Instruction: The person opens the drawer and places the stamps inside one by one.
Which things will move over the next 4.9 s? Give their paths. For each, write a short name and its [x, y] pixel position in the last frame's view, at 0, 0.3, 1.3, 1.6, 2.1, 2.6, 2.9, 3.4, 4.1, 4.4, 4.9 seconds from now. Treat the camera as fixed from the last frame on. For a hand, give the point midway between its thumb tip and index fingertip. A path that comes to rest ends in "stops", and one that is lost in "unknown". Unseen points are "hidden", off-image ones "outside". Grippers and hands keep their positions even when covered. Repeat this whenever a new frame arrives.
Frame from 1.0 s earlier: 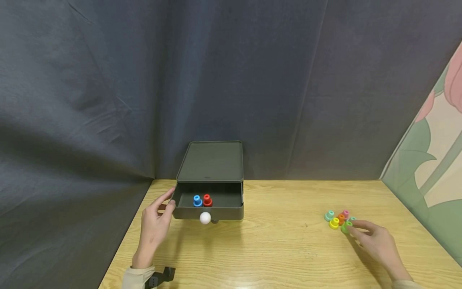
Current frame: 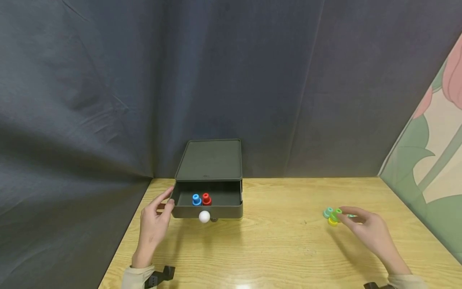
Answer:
green stamp: [336, 214] [333, 213] [318, 208] [314, 205] [302, 201] [293, 197] [288, 194] [280, 191] [261, 188] [251, 184] [236, 184]
right hand: [344, 213] [340, 211] [325, 205] [321, 202] [309, 198] [301, 195] [295, 193] [287, 190] [267, 188] [257, 184] [242, 183]

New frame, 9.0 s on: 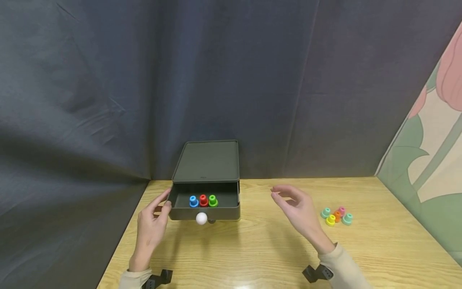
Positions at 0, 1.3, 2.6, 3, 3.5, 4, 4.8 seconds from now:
green stamp: [213, 201] [213, 201] [213, 201] [213, 197] [214, 191] [214, 186] hidden
dark gray drawer with white knob: [204, 204] [204, 204] [205, 204] [205, 202] [206, 197] [206, 194] [207, 189]
left hand: [175, 195] [173, 198] [207, 220] [208, 216] [210, 209] [210, 202] [212, 195]
right hand: [278, 193] [318, 214] [316, 222] stops

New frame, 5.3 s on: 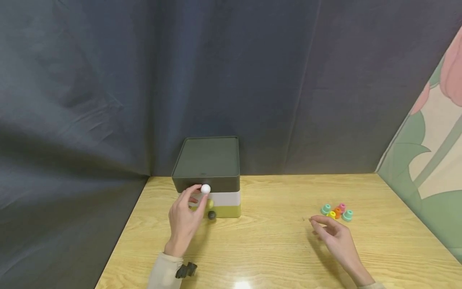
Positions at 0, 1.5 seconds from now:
left hand: [211, 193] [216, 209]

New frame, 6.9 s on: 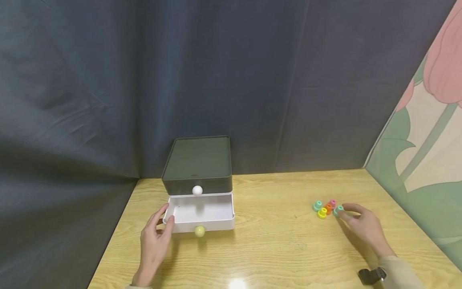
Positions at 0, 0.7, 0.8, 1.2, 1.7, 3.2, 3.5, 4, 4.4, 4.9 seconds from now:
teal stamp: [338, 211] [340, 211] [340, 211] [340, 206] [336, 202] [292, 197] [280, 198] [256, 203] [237, 203] [221, 207]
right hand: [346, 208] [348, 207] [349, 206] [347, 204] [343, 199] [298, 193] [287, 195] [263, 201] [244, 202] [228, 206]

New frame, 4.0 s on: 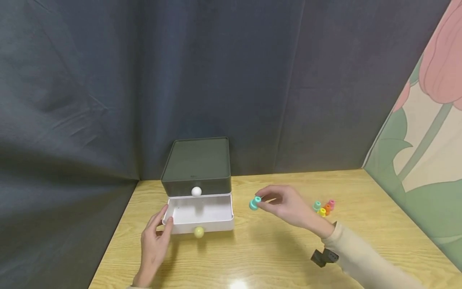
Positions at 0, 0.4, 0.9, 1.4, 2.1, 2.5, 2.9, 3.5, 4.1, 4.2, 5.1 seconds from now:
teal stamp: [255, 203] [236, 203] [220, 207] [207, 210] [193, 215] stops
right hand: [262, 202] [242, 202] [227, 207] [212, 211] [196, 213] [193, 214] [193, 215] [197, 213] [213, 204] [217, 203] [246, 199]

